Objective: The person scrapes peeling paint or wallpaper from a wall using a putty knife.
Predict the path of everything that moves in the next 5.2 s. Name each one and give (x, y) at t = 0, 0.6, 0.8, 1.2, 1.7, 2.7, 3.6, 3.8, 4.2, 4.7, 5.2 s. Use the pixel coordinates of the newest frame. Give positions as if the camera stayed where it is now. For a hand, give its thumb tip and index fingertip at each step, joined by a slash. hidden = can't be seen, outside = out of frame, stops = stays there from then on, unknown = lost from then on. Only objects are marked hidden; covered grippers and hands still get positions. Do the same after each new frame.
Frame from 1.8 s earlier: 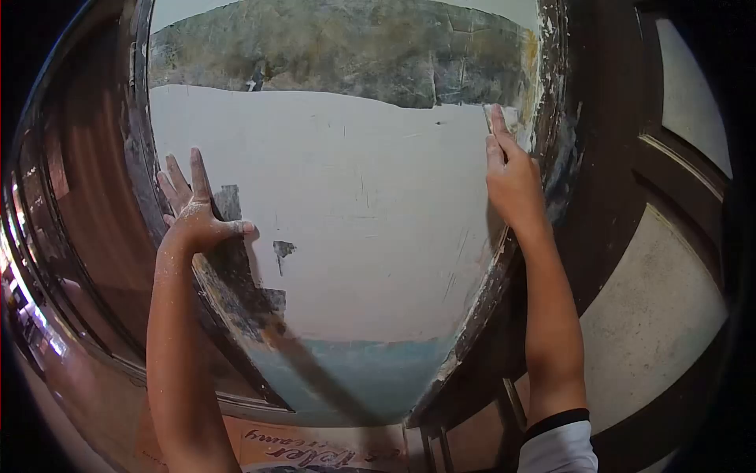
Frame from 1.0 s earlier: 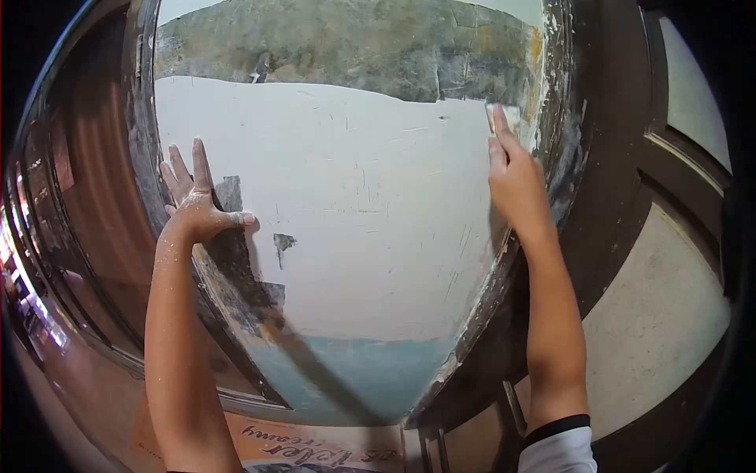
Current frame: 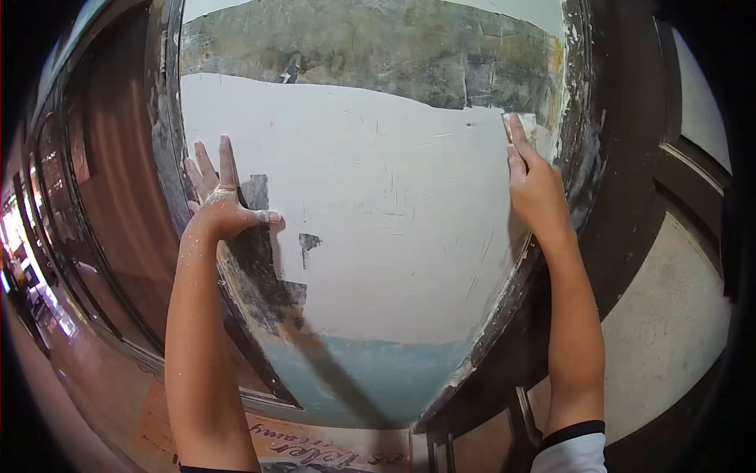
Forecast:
metal putty knife: (520, 130) (517, 125) (517, 126) (515, 132) (509, 121) (509, 126) (501, 119) (505, 124) (498, 115) stops
right hand: (511, 150)/(512, 115) (509, 147)/(508, 111) (508, 151)/(508, 116) (508, 154)/(507, 120) (501, 144)/(499, 109) (499, 152)/(495, 116) (494, 145)/(488, 110) (501, 152)/(495, 118) (495, 142)/(484, 108) (500, 148)/(485, 112) (503, 147)/(483, 114)

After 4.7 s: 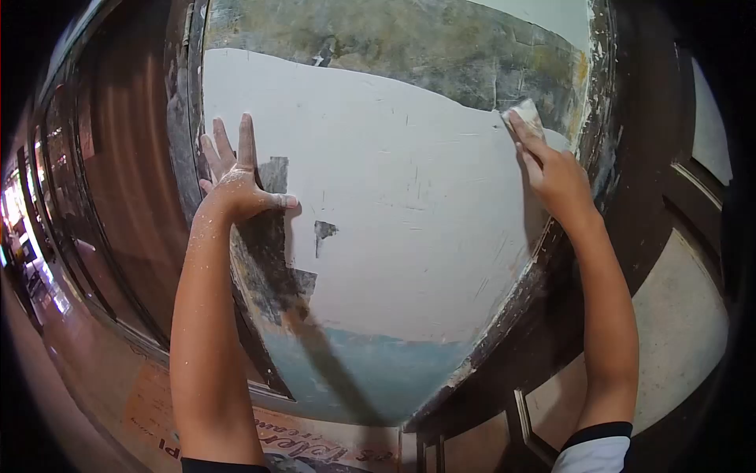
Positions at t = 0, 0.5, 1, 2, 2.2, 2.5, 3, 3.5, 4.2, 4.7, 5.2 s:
metal putty knife: (524, 119) (525, 118) (516, 112) (473, 94) (471, 94) (459, 86) (431, 78) (385, 63) (317, 52) (299, 47) (264, 41)
right hand: (523, 152)/(511, 116) (525, 152)/(509, 118) (524, 145)/(500, 110) (489, 131)/(455, 98) (485, 131)/(452, 98) (479, 123)/(440, 87) (454, 112)/(409, 79) (409, 95)/(368, 70) (337, 78)/(302, 60) (312, 76)/(284, 56) (276, 64)/(254, 49)

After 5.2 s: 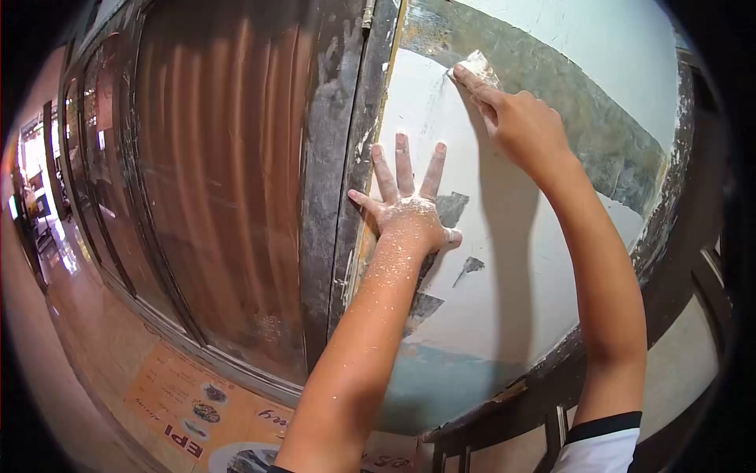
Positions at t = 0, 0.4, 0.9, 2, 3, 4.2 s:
metal putty knife: (476, 73) (465, 63) (447, 54) (514, 67) (371, 262) (349, 225)
right hand: (486, 105)/(459, 75) (475, 93)/(448, 65) (462, 81)/(431, 59) (519, 98)/(524, 54) (535, 120)/(532, 79) (490, 118)/(488, 80)

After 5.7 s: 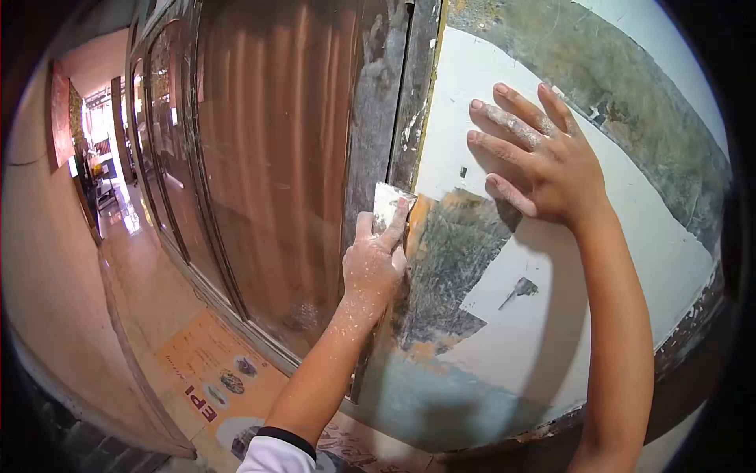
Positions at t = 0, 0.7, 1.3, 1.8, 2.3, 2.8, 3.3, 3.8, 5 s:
metal putty knife: (392, 208) (399, 211) (401, 203) (402, 201) (405, 210) (412, 208) (416, 209) (412, 204) (403, 189)
left hand: (394, 247)/(406, 200) (404, 241)/(411, 204) (400, 237)/(413, 198) (397, 236)/(412, 196) (409, 245)/(418, 206) (416, 239)/(423, 205) (421, 238)/(428, 204) (412, 236)/(421, 202) (396, 224)/(414, 186)

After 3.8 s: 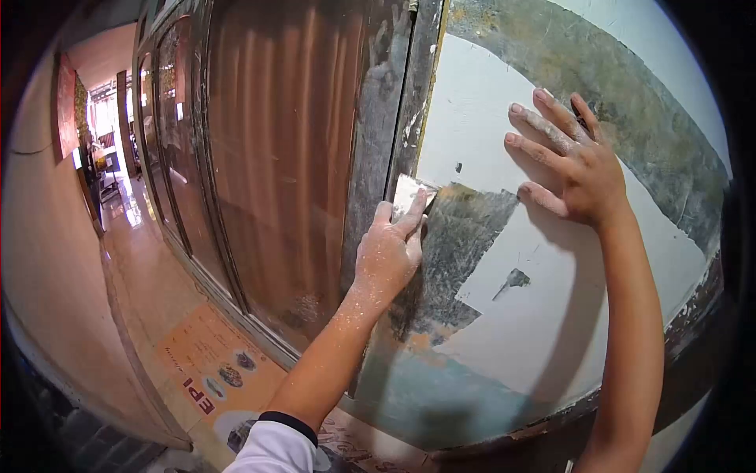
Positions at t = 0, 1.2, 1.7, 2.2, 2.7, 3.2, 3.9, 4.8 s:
metal putty knife: (411, 197) (403, 183) (401, 179) (401, 178) (399, 172) (400, 163) (403, 154) (402, 148)
left hand: (411, 228)/(420, 196) (396, 216)/(413, 180) (404, 206)/(410, 174) (402, 208)/(409, 173) (402, 200)/(409, 167) (403, 194)/(410, 158) (407, 182)/(413, 147) (405, 177)/(412, 142)

